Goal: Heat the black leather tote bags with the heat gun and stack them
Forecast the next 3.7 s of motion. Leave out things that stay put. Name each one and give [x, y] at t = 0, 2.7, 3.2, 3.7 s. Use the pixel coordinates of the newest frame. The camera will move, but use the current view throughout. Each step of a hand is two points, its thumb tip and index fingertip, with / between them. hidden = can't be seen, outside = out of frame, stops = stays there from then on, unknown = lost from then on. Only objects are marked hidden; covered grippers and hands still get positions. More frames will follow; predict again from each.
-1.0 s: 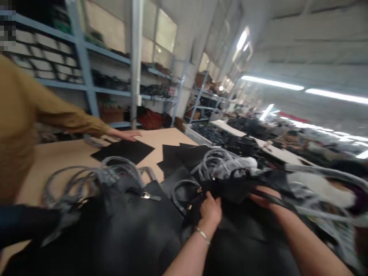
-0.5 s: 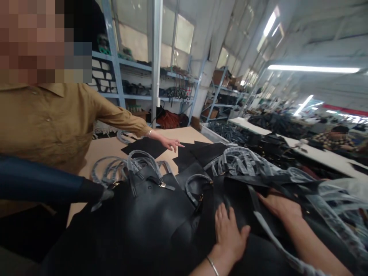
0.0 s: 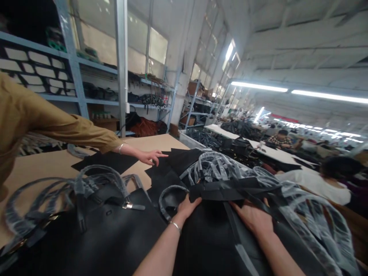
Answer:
black leather tote bag: [224, 226] outside outside outside
right hand: [232, 203]/[239, 199] outside outside outside

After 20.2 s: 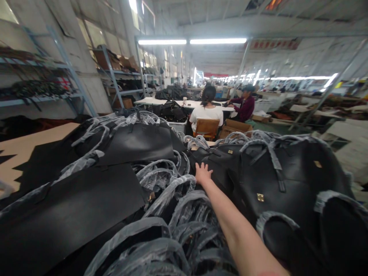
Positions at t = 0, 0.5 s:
black leather tote bag: [220, 167] [235, 172]
right hand: [194, 177]/[197, 165] [232, 157]/[233, 158]

